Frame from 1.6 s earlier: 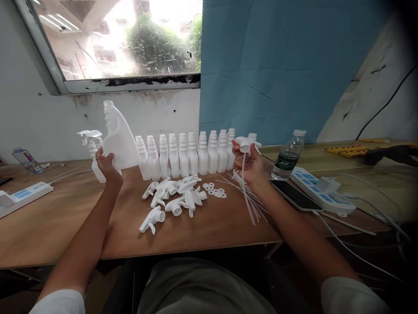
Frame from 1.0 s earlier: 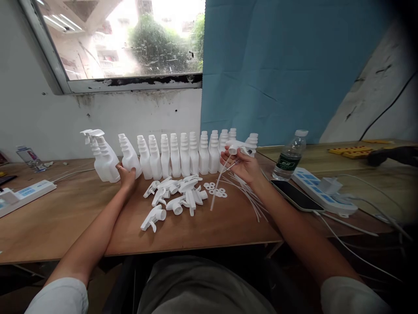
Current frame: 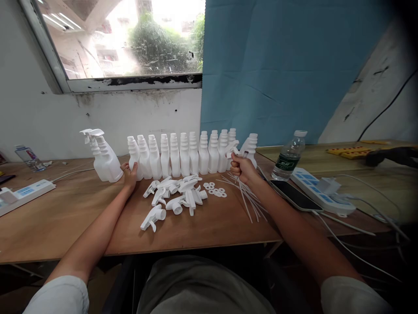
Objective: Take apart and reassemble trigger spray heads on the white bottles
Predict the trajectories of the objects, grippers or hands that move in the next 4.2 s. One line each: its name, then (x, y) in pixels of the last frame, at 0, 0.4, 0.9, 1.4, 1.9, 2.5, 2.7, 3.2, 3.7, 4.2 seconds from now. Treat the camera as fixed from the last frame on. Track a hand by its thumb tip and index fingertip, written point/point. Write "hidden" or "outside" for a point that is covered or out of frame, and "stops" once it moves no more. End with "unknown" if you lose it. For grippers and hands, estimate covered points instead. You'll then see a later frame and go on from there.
white trigger spray head: (233, 150) (229, 157) (218, 157) (185, 179) (177, 181) (178, 180) (177, 180) (178, 185) stops
thin translucent dip tube: (244, 195) (247, 197) (234, 202) (242, 218) stops
metal tweezers: (240, 155) (231, 163) (218, 173) (203, 186) (217, 178) (211, 187) (210, 188) (212, 188) (210, 185) (207, 200)
left hand: (136, 163)/(128, 165) (133, 162)/(125, 161) (160, 167)/(156, 163) (187, 181)/(189, 177) (177, 172)/(180, 183) (182, 176)/(181, 178) (182, 175)/(181, 177) (185, 181)/(182, 183) (182, 180)/(179, 186) (181, 175)/(183, 184)
right hand: (229, 153)/(236, 159) (224, 159)/(227, 159) (221, 162)/(219, 155) (198, 187)/(191, 174) (209, 175)/(202, 179) (201, 182)/(199, 187) (199, 184)/(197, 188) (201, 183)/(200, 191) (201, 181)/(198, 188) (194, 200)/(185, 193)

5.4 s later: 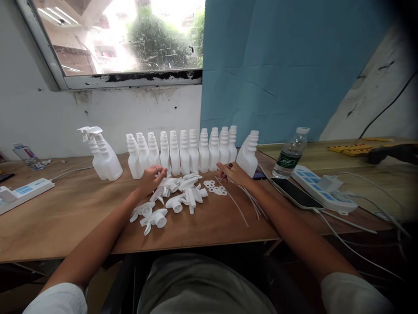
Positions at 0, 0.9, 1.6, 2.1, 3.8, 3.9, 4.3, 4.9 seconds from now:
white plastic bottle: (108, 160) (108, 159) (104, 152) (183, 162) (114, 133) (116, 134) (104, 139) (120, 157)
white trigger spray head: (95, 131) (94, 131) (95, 119) (225, 158) (293, 105) (270, 119) (232, 154) (225, 162)
thin translucent dip tube: hidden hidden hidden hidden (277, 169) (255, 160) (252, 199) (258, 201)
metal tweezers: (227, 167) (227, 166) (226, 168) hidden (265, 149) (260, 153) (242, 170) (244, 178)
left hand: (166, 172)/(165, 179) (116, 165)/(100, 163) (107, 162)/(97, 160) (166, 175)/(169, 169) (101, 144)/(123, 143) (104, 143)/(108, 141) (101, 151)/(92, 149) (122, 164)/(114, 163)
right hand: (218, 163)/(222, 179) (218, 168)/(233, 180) (217, 174)/(233, 183) (216, 171)/(214, 166) (283, 112)/(274, 110) (262, 128)/(259, 125) (231, 154)/(232, 157) (225, 159)/(231, 164)

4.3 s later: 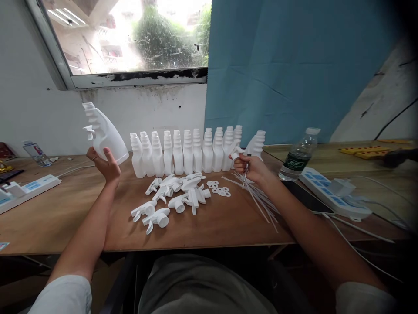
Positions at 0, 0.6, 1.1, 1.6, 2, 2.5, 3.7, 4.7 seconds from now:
white plastic bottle: (107, 138) (124, 156) (127, 156) stops
white trigger spray head: (236, 154) (229, 162) (227, 158) (224, 153) (186, 165) (177, 172) (179, 182) (172, 174)
metal tweezers: (246, 171) (248, 180) (234, 177) (217, 173) (201, 170) (212, 166) (210, 172) (229, 167)
left hand: (105, 150)/(96, 147) (125, 163)/(118, 161) (131, 163)/(123, 162) unknown
right hand: (236, 155)/(236, 157) (229, 159)/(235, 164) (234, 160)/(231, 160) (228, 157)/(226, 153) (194, 171)/(188, 164) (207, 163)/(201, 167) (200, 166)/(201, 177) (220, 162)/(216, 175)

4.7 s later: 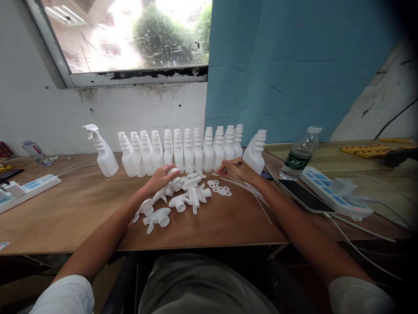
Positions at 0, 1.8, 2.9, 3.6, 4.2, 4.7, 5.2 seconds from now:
white plastic bottle: (106, 158) (95, 150) (196, 160) (197, 165) (187, 174) (93, 128) (106, 146)
white trigger spray head: (173, 174) (167, 193) stops
white trigger spray head: (91, 129) (84, 119) (250, 153) (250, 153) (249, 159) (261, 133) (234, 146)
thin translucent dip tube: hidden hidden hidden hidden hidden (232, 171) (241, 193)
metal tweezers: (230, 166) hidden hidden hidden hidden (246, 168) (245, 168)
left hand: (180, 171)/(177, 175) (107, 162)/(97, 164) (180, 172)/(183, 157) (183, 177)/(186, 161) (169, 170)/(175, 162) (91, 146)/(106, 144) unknown

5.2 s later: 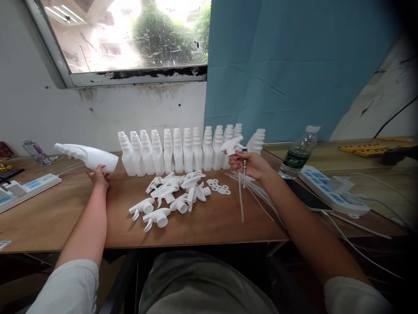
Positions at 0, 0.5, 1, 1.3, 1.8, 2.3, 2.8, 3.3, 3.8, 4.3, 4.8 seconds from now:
white plastic bottle: (107, 146) (114, 155) (115, 154) stops
white trigger spray head: (233, 145) (233, 145) (233, 154) (230, 160) (231, 154) (183, 169) (179, 175) stops
thin translucent dip tube: (240, 192) (243, 193) (256, 192) (259, 194) (259, 192) hidden hidden hidden hidden hidden hidden
metal tweezers: (244, 167) (246, 170) hidden hidden hidden hidden (217, 171) (204, 183) (209, 180) (209, 181) (216, 179)
right hand: (234, 152)/(236, 153) (233, 149)/(242, 156) (230, 158)/(239, 160) (229, 164)/(233, 165) (236, 156)/(231, 154) (194, 174)/(187, 166) (226, 150)/(210, 170) (198, 182)/(197, 185) (200, 179)/(200, 185) (200, 181)/(195, 185) (207, 177)/(195, 176)

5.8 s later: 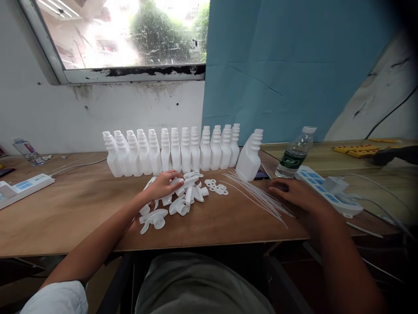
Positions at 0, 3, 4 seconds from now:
left hand: (183, 183)/(186, 182) (208, 231)/(204, 228) (174, 185)/(172, 174)
right hand: (270, 187)/(269, 187) (226, 239)/(225, 246) (217, 189)/(213, 189)

